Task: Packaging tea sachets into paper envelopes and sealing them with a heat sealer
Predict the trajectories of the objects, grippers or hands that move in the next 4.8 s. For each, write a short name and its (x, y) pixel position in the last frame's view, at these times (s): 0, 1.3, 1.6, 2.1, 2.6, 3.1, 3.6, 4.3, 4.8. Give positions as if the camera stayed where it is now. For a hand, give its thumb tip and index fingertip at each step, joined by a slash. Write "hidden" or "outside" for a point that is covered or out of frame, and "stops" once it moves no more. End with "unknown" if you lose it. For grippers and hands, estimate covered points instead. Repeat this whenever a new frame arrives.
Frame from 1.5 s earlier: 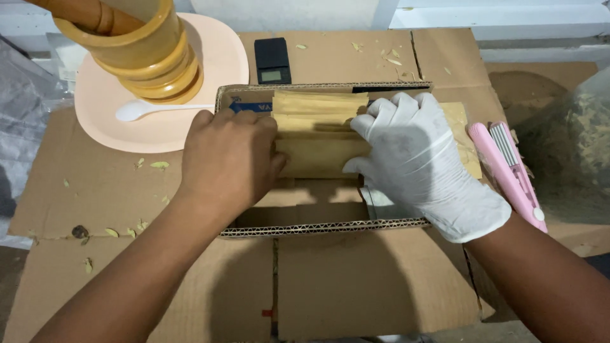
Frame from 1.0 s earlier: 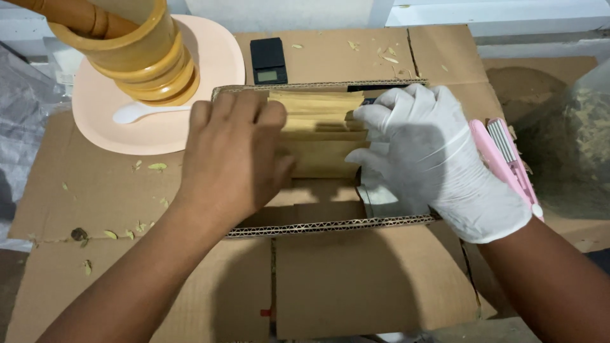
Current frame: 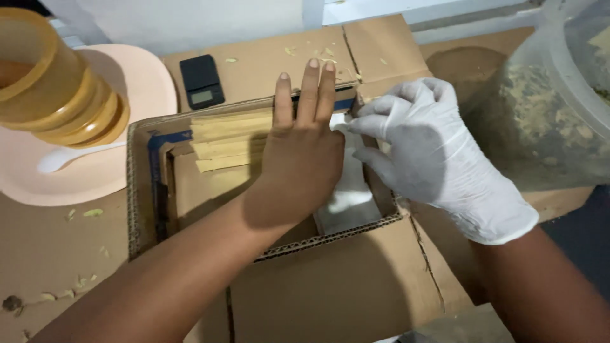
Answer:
white tea sachet with string: (341, 126) (281, 168) (247, 194) (256, 189) (257, 190) (254, 192) hidden hidden hidden
left hand: (339, 144)/(325, 154) (260, 186)/(235, 154) (219, 207)/(217, 180) (215, 194)/(217, 186) (224, 188)/(221, 191) (238, 204)/(233, 189) (323, 232)/(309, 138) (387, 209)/(379, 131) (388, 200)/(382, 136)
right hand: (355, 146)/(346, 126) (299, 178)/(283, 121) (252, 187)/(224, 148) (267, 174)/(235, 135) (258, 174)/(234, 130) (277, 182)/(259, 158) (321, 181)/(304, 144) (380, 155)/(381, 133) (372, 154)/(365, 139)

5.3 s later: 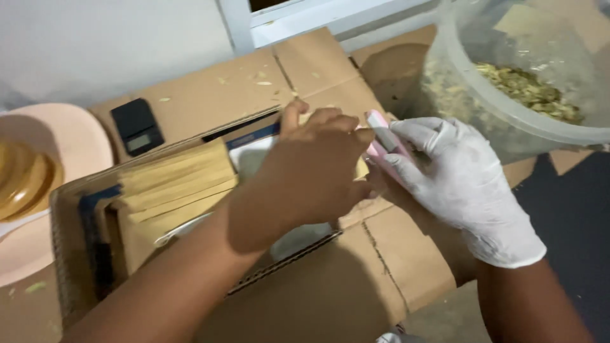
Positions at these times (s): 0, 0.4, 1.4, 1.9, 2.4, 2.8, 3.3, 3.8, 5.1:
pink heat sealer: (389, 145) (406, 154) (246, 151) (192, 206) (215, 201) (209, 201) (204, 199) (182, 217) (183, 203)
left hand: (372, 191)/(366, 144) (402, 196)/(402, 142) (227, 192)/(209, 152) (157, 243)/(160, 230) (157, 226)/(162, 224) (162, 233)/(158, 216) (162, 229)/(161, 220) (164, 233)/(167, 231) (173, 236)/(167, 199)
right hand: (376, 152)/(378, 124) (395, 164)/(403, 157) (285, 176)/(245, 106) (225, 206)/(183, 173) (238, 216)/(202, 173) (232, 210)/(205, 173) (226, 206)/(201, 173) (205, 219)/(176, 187) (216, 206)/(191, 171)

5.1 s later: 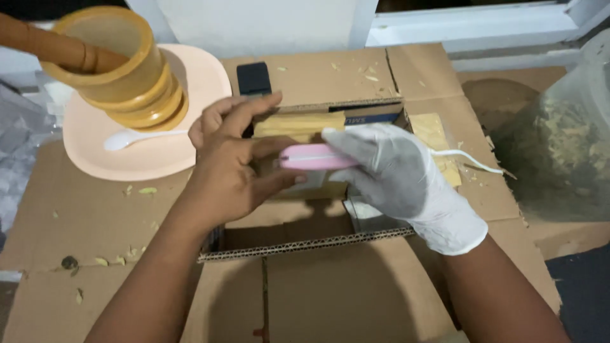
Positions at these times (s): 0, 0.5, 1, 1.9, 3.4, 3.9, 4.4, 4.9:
left hand: (303, 183)/(302, 151) (295, 179)/(298, 147) (291, 171)/(297, 155) (284, 161)/(289, 152) (285, 164)/(292, 155) (281, 161)/(290, 157) stops
right hand: (333, 171)/(328, 134) (332, 175)/(343, 138) (334, 177)/(342, 136) (334, 158)/(351, 129) stops

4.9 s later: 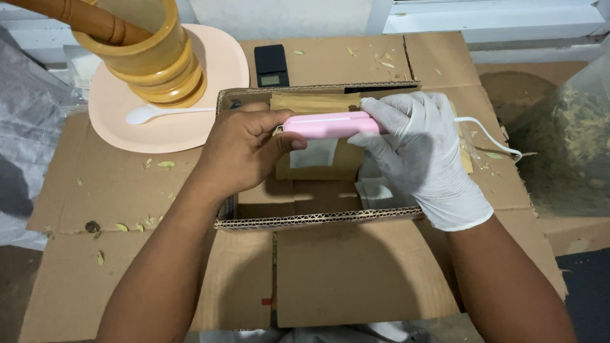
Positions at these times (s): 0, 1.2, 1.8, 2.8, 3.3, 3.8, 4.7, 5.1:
left hand: (301, 136)/(308, 133) (302, 137)/(309, 132) (301, 138)/(310, 135) (303, 140)/(309, 135) (302, 141)/(309, 137) (305, 145)/(310, 135) stops

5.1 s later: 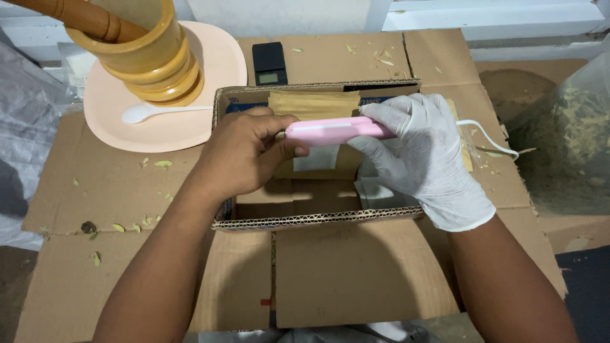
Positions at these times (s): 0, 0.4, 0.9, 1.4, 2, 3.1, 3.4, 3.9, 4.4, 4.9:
pink heat sealer: (339, 131) (339, 131) (353, 123) (472, 94) (520, 141) (519, 135) (518, 136) (503, 161) stops
kraft paper envelope: (466, 159) (466, 159) (466, 159) (466, 159) (466, 159) (466, 159) (466, 159) (519, 95) (542, 97) outside
left hand: (307, 147)/(309, 134) (311, 151)/(310, 127) (311, 144)/(301, 76) (416, 95)/(433, 48) (489, 133)/(493, 116) (467, 156)/(456, 156) (471, 149)/(461, 152) (448, 158)/(449, 154) (468, 178)/(471, 150) (525, 114)/(525, 114)
right hand: (350, 138)/(364, 115) (351, 139)/(363, 114) (362, 137)/(372, 102) (467, 118)/(496, 88) (506, 152)/(541, 149) (503, 170)/(505, 121) (485, 172)/(506, 115) (490, 167)/(507, 108) (487, 165)/(497, 113) (515, 155)/(531, 112)

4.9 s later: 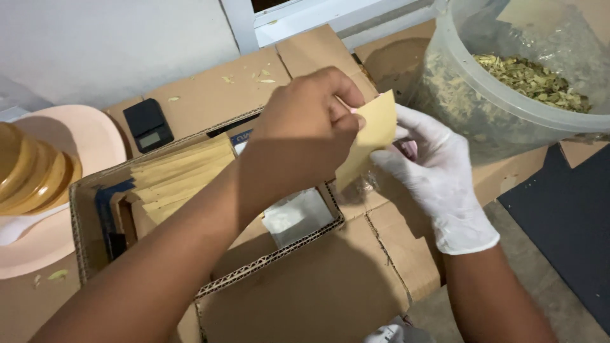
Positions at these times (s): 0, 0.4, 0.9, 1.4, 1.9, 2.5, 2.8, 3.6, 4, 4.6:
kraft paper envelope: (368, 136) (267, 176) (72, 225) (85, 243) (73, 284) (48, 309) (94, 232) (122, 213) (125, 204) (115, 183)
left hand: (354, 120)/(359, 116) (259, 152)/(249, 140) (86, 240)/(47, 158) (124, 224)/(111, 197) (137, 282)/(147, 202) (115, 333)/(171, 183) (174, 272)/(148, 153) (190, 234)/(175, 170) (182, 232)/(175, 183) (177, 222)/(166, 162)
right hand: (372, 155)/(378, 104) (329, 176)/(324, 111) (161, 184)/(146, 122) (178, 207)/(160, 133) (182, 207)/(160, 154) (178, 224)/(152, 184) (174, 216)/(154, 163) (177, 197)/(177, 157) (175, 194)/(173, 153) (176, 198)/(166, 144)

